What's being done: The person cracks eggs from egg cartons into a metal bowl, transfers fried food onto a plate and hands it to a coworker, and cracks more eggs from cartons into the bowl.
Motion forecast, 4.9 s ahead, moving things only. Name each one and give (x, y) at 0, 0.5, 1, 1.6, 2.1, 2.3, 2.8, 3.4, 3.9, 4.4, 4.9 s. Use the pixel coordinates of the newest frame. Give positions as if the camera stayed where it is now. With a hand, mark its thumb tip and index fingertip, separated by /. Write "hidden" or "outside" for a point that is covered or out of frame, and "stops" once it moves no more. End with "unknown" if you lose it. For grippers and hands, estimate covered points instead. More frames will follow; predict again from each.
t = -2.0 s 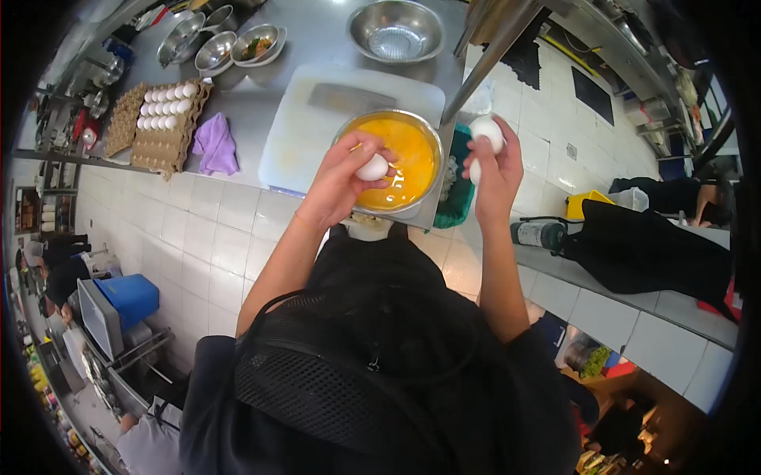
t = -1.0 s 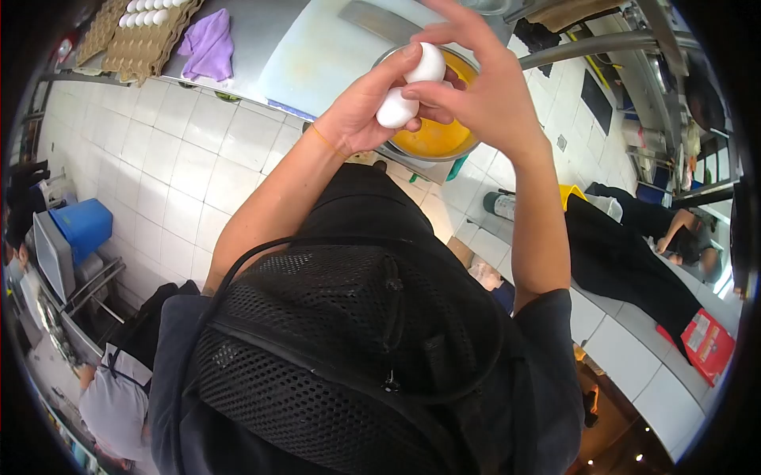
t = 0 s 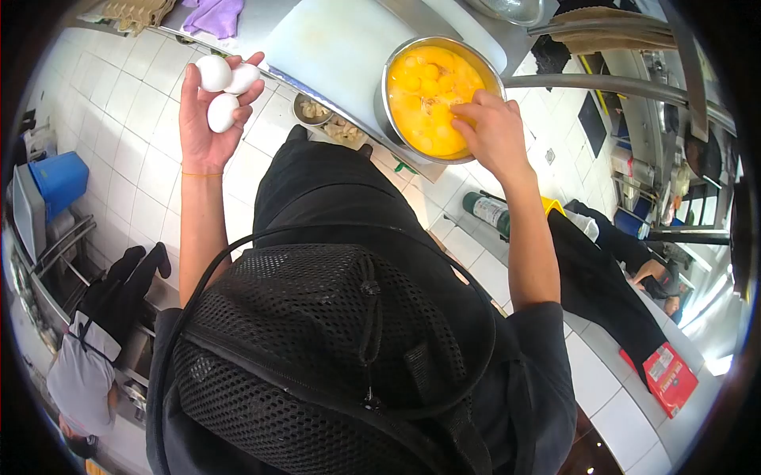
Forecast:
white egg: (222, 113) (216, 114) (218, 121) (214, 156) (312, 99) (287, 116) (363, 103) (443, 98) (467, 102) (435, 99) (469, 74)
white egg: (241, 78) (236, 80) (239, 87) (226, 117) (355, 60) (318, 78) (397, 77) (480, 87) (500, 106) (473, 74) (504, 81)
white egg: (212, 72) (205, 76) (205, 81) (194, 116) (321, 44) (292, 67) (514, 113) (520, 124) (624, 197) (498, 123) (533, 117)
left hand: (188, 65)/(238, 55) (184, 68)/(233, 58) (185, 73)/(233, 62) (172, 107)/(222, 89) (303, 17)/(358, 31) (283, 43)/(327, 51) (519, 134)/(501, 103) (479, 65)/(495, 67) (498, 121)/(521, 88) (474, 86)/(490, 62) (489, 89)/(530, 82)
right hand: (463, 117)/(460, 110) (616, 143)/(619, 136) (544, 135)/(535, 129) (505, 153)/(500, 139) (551, 155)/(548, 147) (489, 168)/(495, 154) (491, 131)/(523, 94) (511, 134)/(537, 105) (600, 174)/(641, 170) (508, 93)/(505, 81) (520, 94)/(526, 80)

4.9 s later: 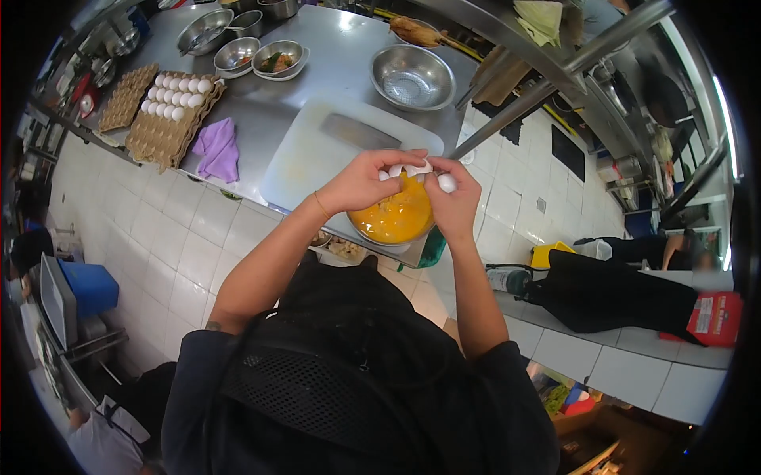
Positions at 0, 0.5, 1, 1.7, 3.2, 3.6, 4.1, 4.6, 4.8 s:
white egg: (383, 176) (399, 163) (413, 152) (397, 183) (395, 182) (455, 163) hidden hidden hidden
white egg: (411, 169) (482, 194) hidden hidden hidden hidden hidden hidden hidden
white egg: (447, 183) (463, 221) (473, 246) (487, 193) hidden (502, 174) (423, 217) (436, 201) (415, 188)
left hand: (399, 180)/(426, 161) (482, 185)/(506, 159) (433, 126)/(441, 126) (406, 195)/(410, 165) (392, 185)/(409, 164) (466, 168)/(487, 121) (411, 180)/(425, 180) (396, 179)/(402, 163) (411, 192)/(420, 164)
right hand: (430, 171)/(431, 158) (488, 204)/(494, 194) (481, 236)/(478, 231) (453, 192)/(487, 159) (422, 186)/(414, 170) (484, 180)/(506, 162) (421, 235)/(418, 210) (432, 200)/(432, 186) (429, 167)/(420, 174)

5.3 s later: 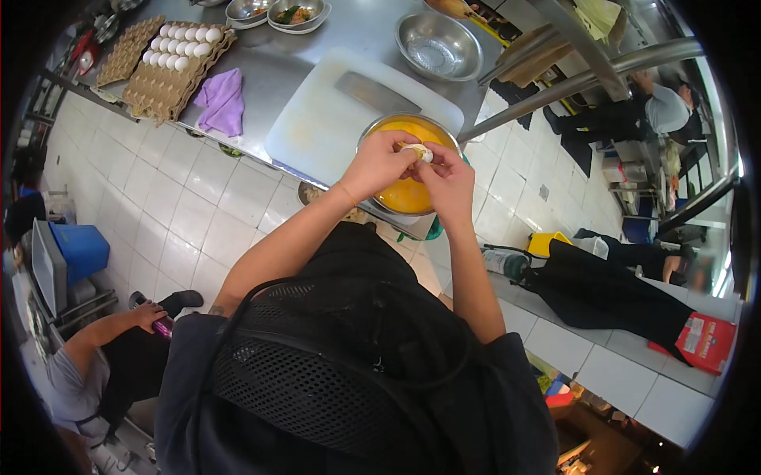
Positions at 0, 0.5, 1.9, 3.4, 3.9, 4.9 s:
white egg: (417, 153) (445, 135) hidden hidden hidden hidden
white egg: hidden hidden (174, 63) (421, 173) (414, 150) (509, 191)
white egg: hidden hidden (195, 49) (443, 176) (446, 172) (465, 259)
left hand: (417, 148)/(420, 145) (436, 129)/(464, 115) (178, 65)/(167, 61) (423, 187)/(447, 165) (412, 148)/(431, 133) (496, 158)/(507, 142)
right hand: (418, 158)/(423, 140) (463, 153)/(465, 127) (224, 47)/(226, 39) (433, 173)/(462, 161) (424, 158)/(435, 147) (473, 249)/(475, 247)

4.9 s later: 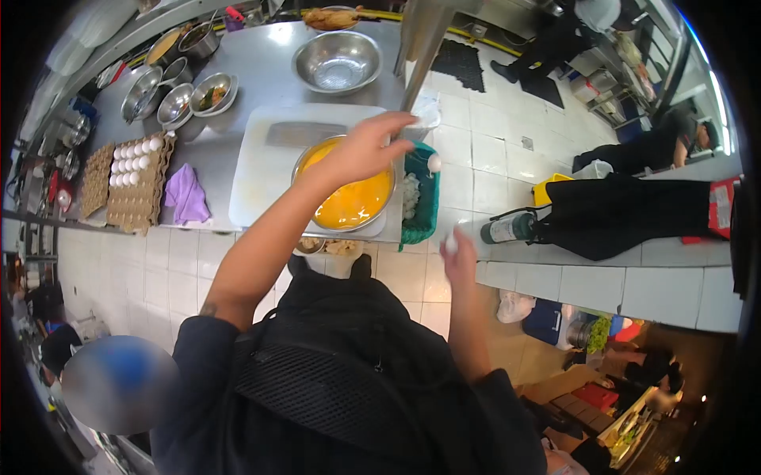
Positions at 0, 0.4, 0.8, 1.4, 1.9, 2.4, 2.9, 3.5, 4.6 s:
metal bowl of cracked eggs: (345, 184) (345, 184) (345, 184) (345, 184) (345, 184) (345, 184) (345, 184) (343, 184) (285, 194)
white egg: (452, 243) (423, 225) (392, 177) (359, 183) (350, 175) (353, 154) (475, 135) hidden hidden
left hand: (403, 139)/(408, 118) (310, 151)/(300, 135) (326, 158)/(322, 136) (348, 176)/(362, 161) (342, 178)/(353, 164) (332, 156)/(354, 135) (442, 143)/(483, 121) (295, 151)/(301, 165) (227, 175)/(241, 193)
right hand: (454, 231)/(456, 228) (410, 227)/(430, 205) (395, 172)/(388, 160) (352, 158)/(362, 170) (350, 182)/(346, 166) (367, 154)/(356, 139) (462, 150)/(480, 134) (411, 202)/(408, 205) (322, 159)/(331, 162)

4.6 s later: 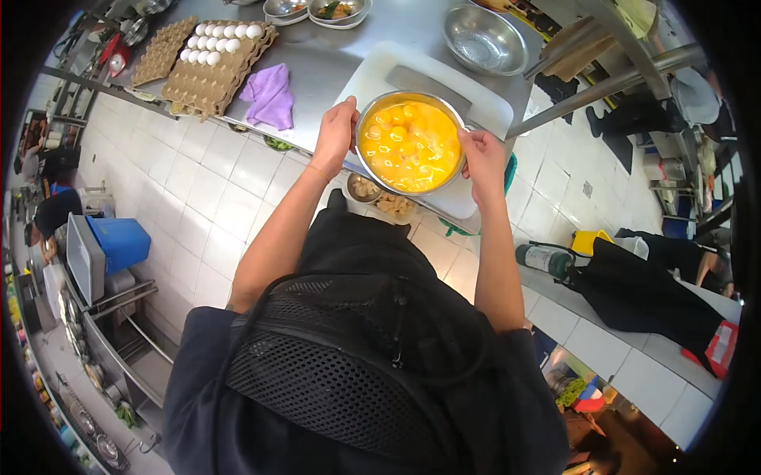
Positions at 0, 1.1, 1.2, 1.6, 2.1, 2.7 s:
white egg: (213, 58) (196, 49) (192, 49) (147, 82) (164, 62) (412, 116)
white egg: (253, 32) (253, 32) (253, 32) (253, 31) (277, 29) (443, 139)
left hand: (351, 94)/(357, 118) (212, 57)/(206, 51) (214, 57)/(206, 51) (172, 92)/(183, 82) (203, 87)/(219, 69) (431, 155)/(458, 131)
right hand: (460, 127)/(463, 134) (522, 147)/(538, 126) (461, 69)/(470, 56) (245, 36)/(249, 24) (265, 25)/(282, 13) (436, 142)/(473, 132)

